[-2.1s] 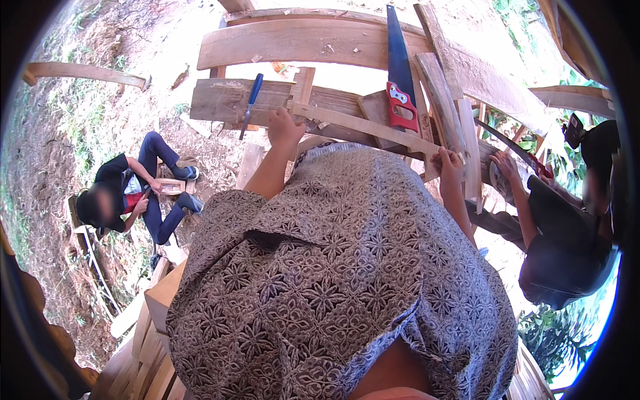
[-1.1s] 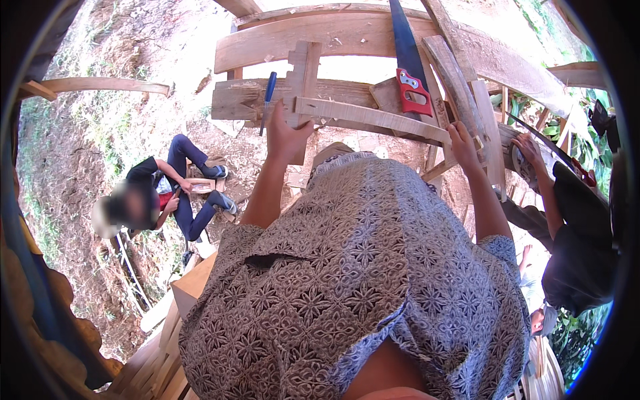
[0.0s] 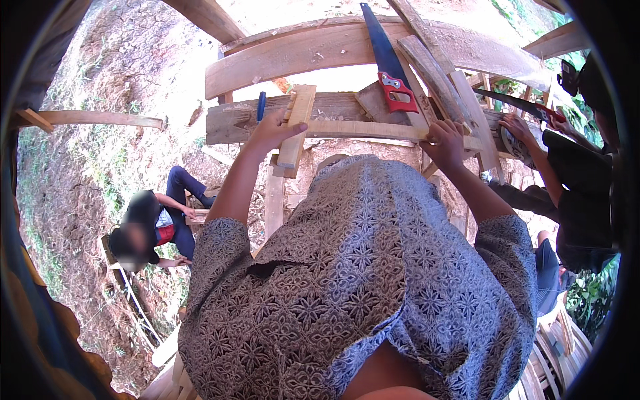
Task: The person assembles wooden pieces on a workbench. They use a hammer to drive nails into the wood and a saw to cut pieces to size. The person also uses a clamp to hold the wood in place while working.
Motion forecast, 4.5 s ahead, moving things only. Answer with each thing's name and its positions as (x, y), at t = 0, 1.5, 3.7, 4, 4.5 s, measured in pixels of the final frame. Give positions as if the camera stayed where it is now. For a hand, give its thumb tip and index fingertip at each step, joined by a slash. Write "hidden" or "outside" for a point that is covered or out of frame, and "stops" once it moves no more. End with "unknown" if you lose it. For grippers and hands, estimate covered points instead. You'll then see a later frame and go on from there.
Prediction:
notched wooden block with long thin slat attached: (345, 129) (347, 126) (328, 119) (324, 121) (323, 123)
left hand: (305, 129)/(293, 117) (334, 137)/(315, 116) (330, 125)/(313, 109) stops
right hand: (425, 143)/(434, 139) (422, 139)/(425, 129) (323, 109)/(323, 106) (323, 112)/(323, 107) (323, 115)/(324, 110)

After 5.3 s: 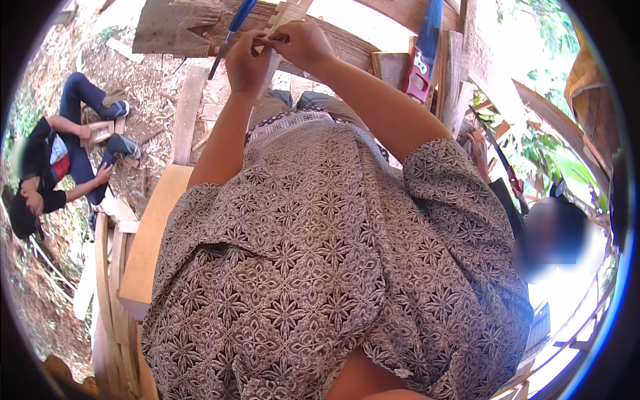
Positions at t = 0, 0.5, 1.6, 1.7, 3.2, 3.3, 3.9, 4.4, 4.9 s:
notched wooden block with long thin slat attached: (290, 14) (287, 38) stops
small metal nail: (266, 40) (272, 39) (230, 97) (236, 145) (144, 155) (135, 158) hidden hidden hidden
left hand: (272, 45)/(267, 35) (273, 42)/(270, 38) (236, 101)/(233, 99) (240, 144)/(237, 145) (142, 157)/(148, 155) (139, 162)/(143, 161) (117, 180)/(118, 176) (92, 174)/(94, 168) (109, 190)/(111, 186)
right hand: (272, 47)/(273, 38) (256, 4)/(250, 0) (350, 75)/(343, 76) (327, 67)/(320, 68) (287, 66)/(290, 70) (281, 73)/(284, 78) (266, 72)/(285, 69) (239, 49)/(271, 58) (236, 48)/(260, 56)

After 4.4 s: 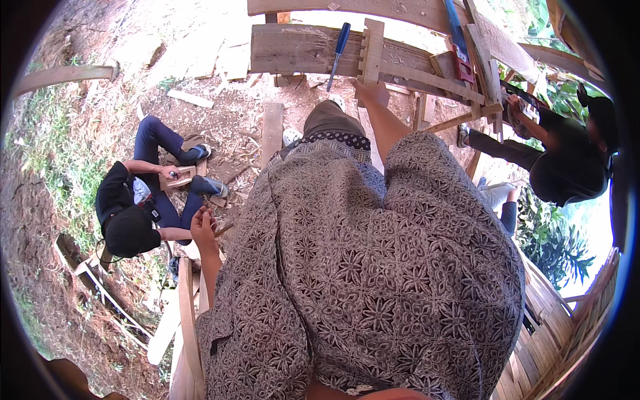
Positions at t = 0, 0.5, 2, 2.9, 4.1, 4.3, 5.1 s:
claw hammer with wooden handle: (221, 230) (221, 230) (221, 230) (221, 230) (198, 197) (219, 151) (291, 100)
left hand: (205, 213)/(204, 208) (224, 227)/(224, 224) (236, 188)/(235, 186) (207, 190)/(219, 175) (201, 201)/(206, 198) (217, 181)/(204, 176) (307, 176)/(287, 133)
right hand: (350, 81)/(373, 86) (348, 80)/(365, 85) (329, 90)/(333, 90) (330, 84)/(334, 87) (391, 105)/(385, 100) (362, 107)/(359, 101) (313, 155)/(308, 144)

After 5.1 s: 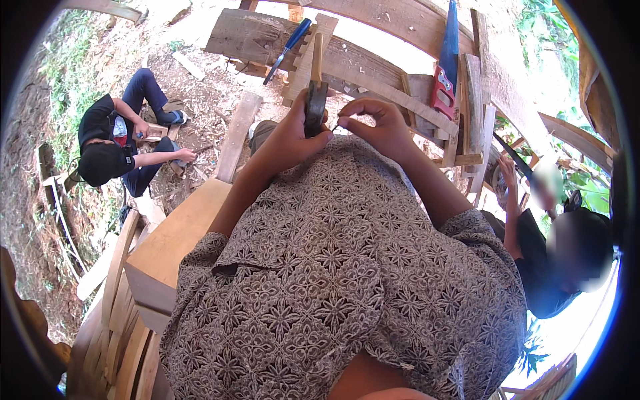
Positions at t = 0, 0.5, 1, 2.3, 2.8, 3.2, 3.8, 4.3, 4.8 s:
notched wooden block with long thin slat attached: (360, 80) (360, 80) (360, 80) (360, 80) (340, 86) (379, 81) (348, 78) (329, 83) (327, 75)
claw hammer with wooden handle: (316, 85) (339, 103) (383, 112) (409, 131) (399, 131) (382, 146) (386, 100) (376, 89) (363, 90)
small metal nail: (334, 128) (302, 95) (279, 74) hidden hidden hidden hidden hidden hidden
left hand: (331, 137)/(327, 93) (326, 156)/(308, 82) (278, 74)/(275, 71) (305, 72)/(297, 75) (299, 76)/(296, 66) (299, 80)/(285, 68) (319, 88)/(326, 83) (339, 98)/(337, 92) (328, 102)/(315, 95)
right hand: (345, 121)/(342, 110) (347, 115)/(342, 99) (376, 125)/(379, 127) (405, 143)/(410, 150) (394, 140)/(395, 146) (382, 155)/(382, 154) (377, 106)/(378, 105) (364, 88)/(369, 89) (351, 89)/(362, 92)

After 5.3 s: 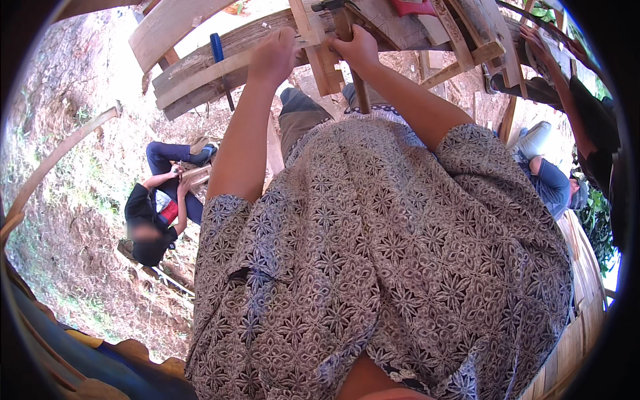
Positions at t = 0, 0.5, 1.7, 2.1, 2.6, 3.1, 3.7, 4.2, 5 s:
notched wooden block with long thin slat attached: (250, 56) (260, 49) (257, 53) (277, 45) stops
claw hammer with wooden handle: (344, 30) (343, 35) (347, 35) (353, 35) (409, 56) (406, 63) (392, 42) (363, 46) (363, 42)
small metal nail: (300, 43) (296, 39) hidden hidden (345, 18) (326, 21) (316, 21) hidden hidden
left hand: (299, 49)/(289, 40) (297, 51)/(291, 40) (300, 47)/(286, 23) (279, 27)/(274, 34) (345, 23)/(343, 18) (329, 26)/(329, 20) (314, 21)/(314, 17) (315, 24)/(314, 24) (322, 24)/(318, 22)
right hand: (328, 41)/(341, 39) (329, 43)/(341, 40) (332, 41)/(342, 39) (335, 43)/(347, 40) (392, 53)/(396, 55) (394, 63)/(397, 68) (372, 39)/(375, 28) (350, 49)/(349, 27) (350, 42)/(348, 22)

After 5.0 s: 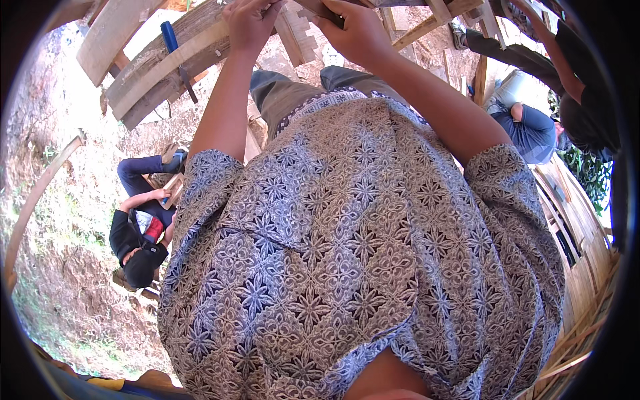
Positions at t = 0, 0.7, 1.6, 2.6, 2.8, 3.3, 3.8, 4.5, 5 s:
notched wooden block with long thin slat attached: (218, 30) (218, 30) (225, 20) (228, 18) (227, 18) (225, 22) (217, 29) stops
claw hammer with wooden handle: (328, 13) (339, 11) (349, 22) outside outside outside (313, 7) outside (315, 4)
left hand: (278, 2)/(274, 1) (279, 4)/outside (296, 25)/(296, 25) (301, 23)/(301, 24) (301, 22)/(302, 23) (302, 22)/(302, 25) (303, 20)/(303, 22) (304, 20)/(302, 28) (309, 20)/(305, 30)
right hand: (313, 15)/outside (318, 12)/outside (341, 33)/(346, 15) outside (315, 9)/outside (330, 4)/outside (300, 17)/outside (302, 10)/outside (316, 12)/outside

